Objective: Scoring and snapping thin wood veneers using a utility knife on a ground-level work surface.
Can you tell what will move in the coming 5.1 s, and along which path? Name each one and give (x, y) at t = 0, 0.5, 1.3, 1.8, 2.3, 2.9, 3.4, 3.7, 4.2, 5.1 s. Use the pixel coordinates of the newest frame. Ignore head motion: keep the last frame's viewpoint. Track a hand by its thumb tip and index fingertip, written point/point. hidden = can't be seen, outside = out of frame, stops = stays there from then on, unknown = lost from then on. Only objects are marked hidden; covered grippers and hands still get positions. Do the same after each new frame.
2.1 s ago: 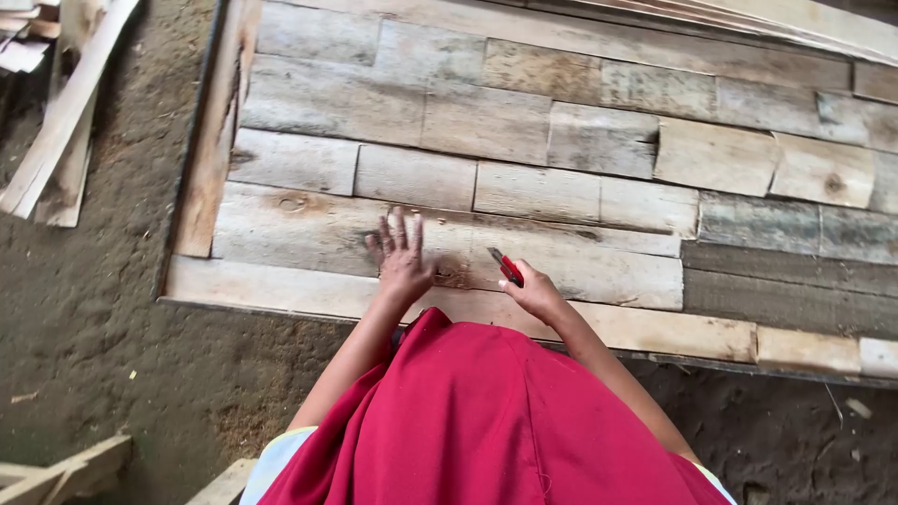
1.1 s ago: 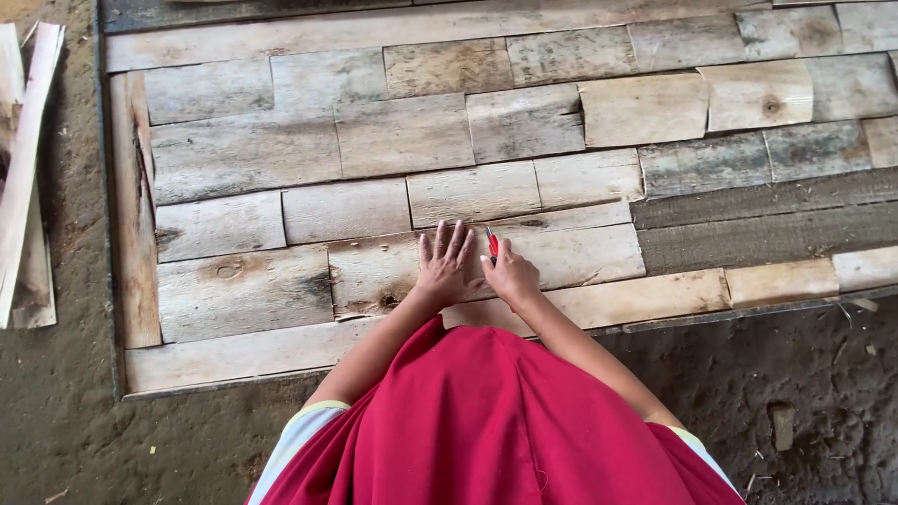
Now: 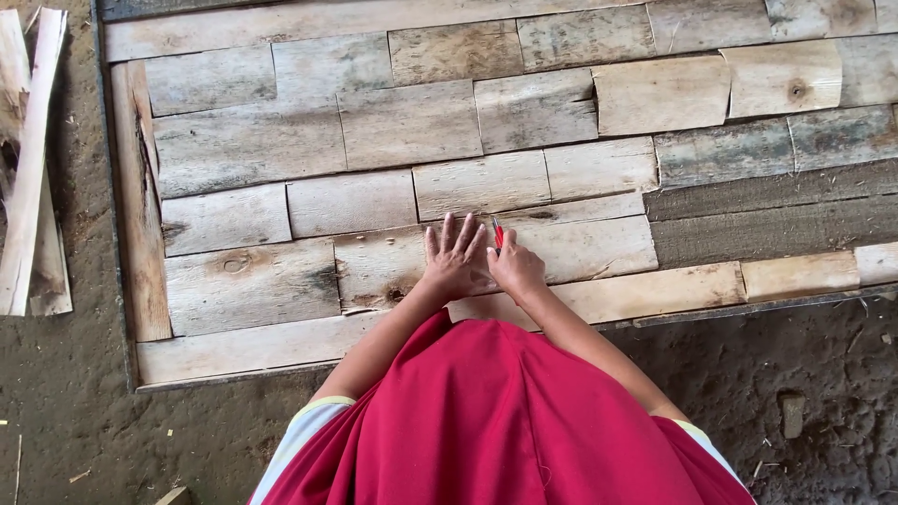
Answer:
red utility knife: (500, 241) (501, 242) (500, 247) (500, 247) (500, 242) (501, 253) (500, 258) (500, 268) (504, 286) (510, 303)
right hand: (490, 252)/(508, 246) (491, 252)/(509, 247) (490, 253)/(508, 246) (490, 252)/(506, 246) (492, 253)/(508, 243) (491, 262)/(507, 254) (490, 272)/(507, 264) (491, 284)/(507, 274) (496, 301)/(513, 292) (504, 319)/(518, 312)

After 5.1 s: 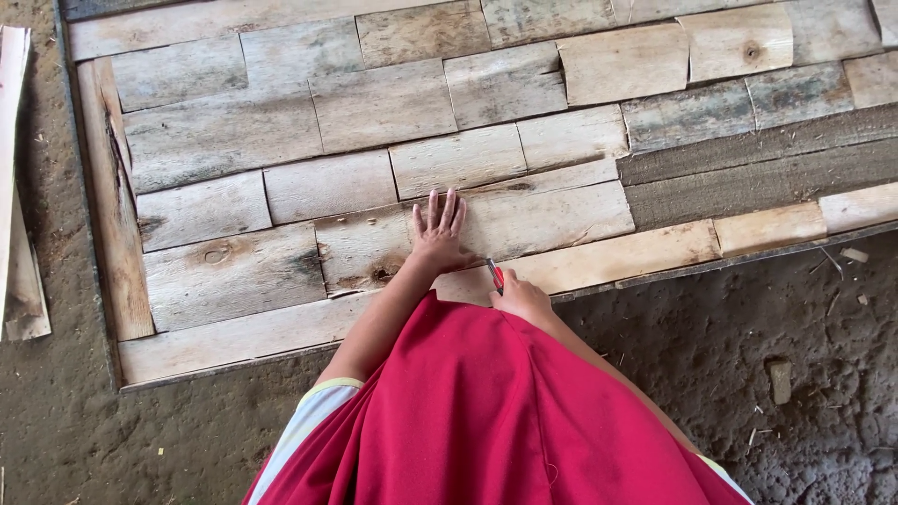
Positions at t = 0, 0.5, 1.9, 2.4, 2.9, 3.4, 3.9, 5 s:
red utility knife: (498, 278) (492, 223) (488, 226) (489, 237) (489, 237) (488, 252) (491, 267) (480, 208)
right hand: (493, 293)/(507, 286) (488, 223)/(497, 223) (484, 225)/(492, 222) (484, 232)/(492, 229) (485, 231)/(493, 230) (485, 258)/(494, 255) (489, 275)/(498, 269) (477, 212)/(487, 208)

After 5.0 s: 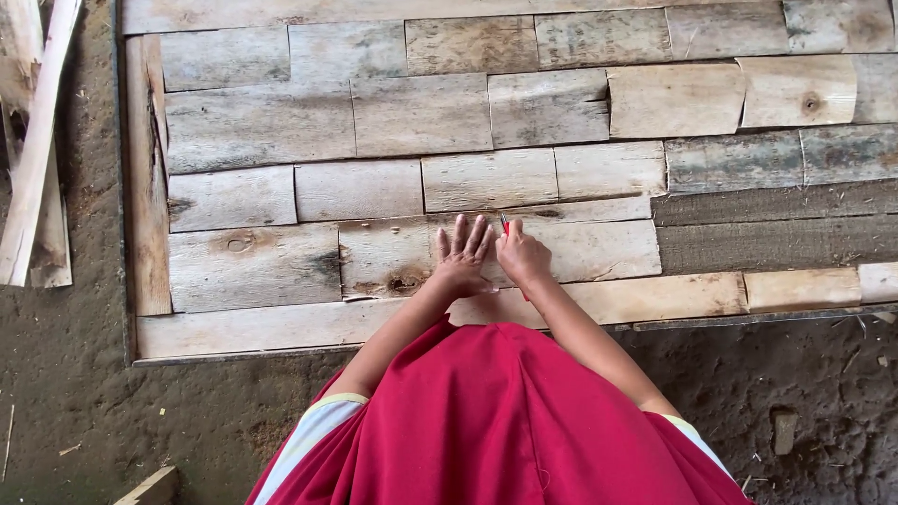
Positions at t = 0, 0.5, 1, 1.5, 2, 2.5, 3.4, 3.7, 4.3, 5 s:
red utility knife: (508, 234) (509, 245) (510, 260) (508, 271) (508, 287) (517, 291) (512, 241) (512, 246) (511, 260) (511, 268)
right hand: (504, 238)/(515, 234) (506, 245)/(514, 241) (506, 262)/(515, 258) (508, 282)/(515, 278) (510, 298)/(518, 294) (516, 299)/(522, 300) (508, 245)/(517, 242) (507, 242)/(516, 239) (508, 261)/(516, 258) (513, 279)/(518, 276)

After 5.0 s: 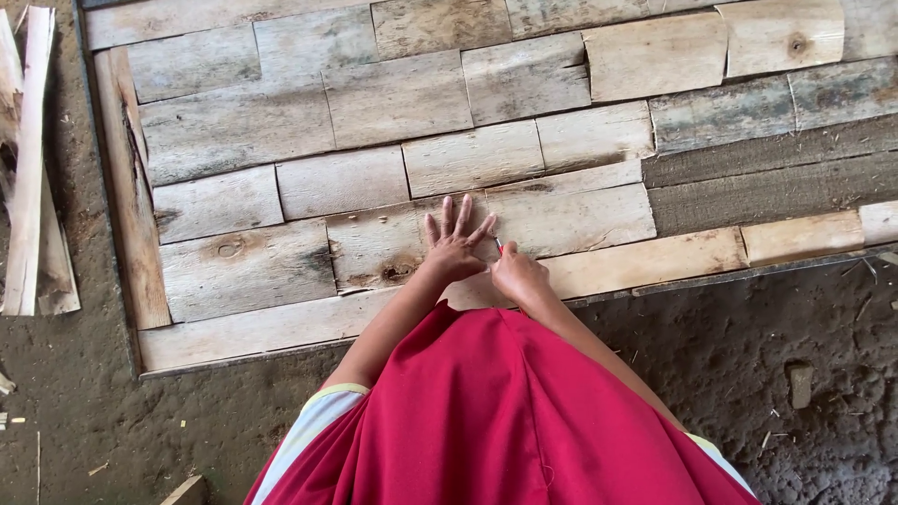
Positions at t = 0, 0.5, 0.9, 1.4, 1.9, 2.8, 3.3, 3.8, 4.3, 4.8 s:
red utility knife: (501, 251) (503, 262) (504, 269) (507, 271) (497, 219) (498, 250) (499, 268) (499, 272) stops
right hand: (503, 262)/(509, 258) (506, 272)/(512, 269) (505, 279)/(512, 274) (500, 279)/(511, 278) (492, 222)/(504, 220) (498, 261)/(506, 258) (504, 277)/(510, 275) (499, 282)/(509, 278) stops

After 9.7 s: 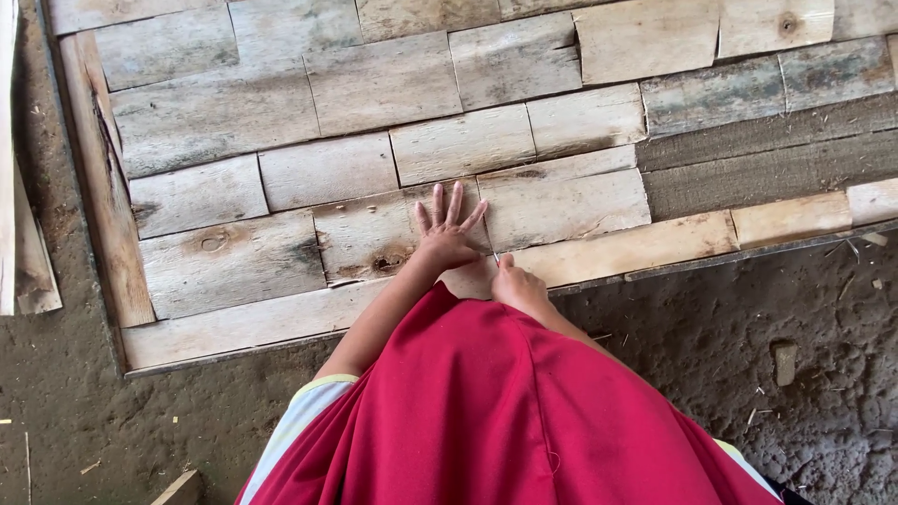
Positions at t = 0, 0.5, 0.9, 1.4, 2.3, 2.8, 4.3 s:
red utility knife: (500, 265) (503, 264) (502, 264) (499, 260) (563, 239) (643, 201) (526, 253)
right hand: (503, 274)/(506, 272) (501, 275)/(511, 272) (502, 274)/(510, 271) (502, 267)/(509, 268) (559, 248)/(568, 236) (636, 213)/(653, 196) (514, 254)/(521, 257)

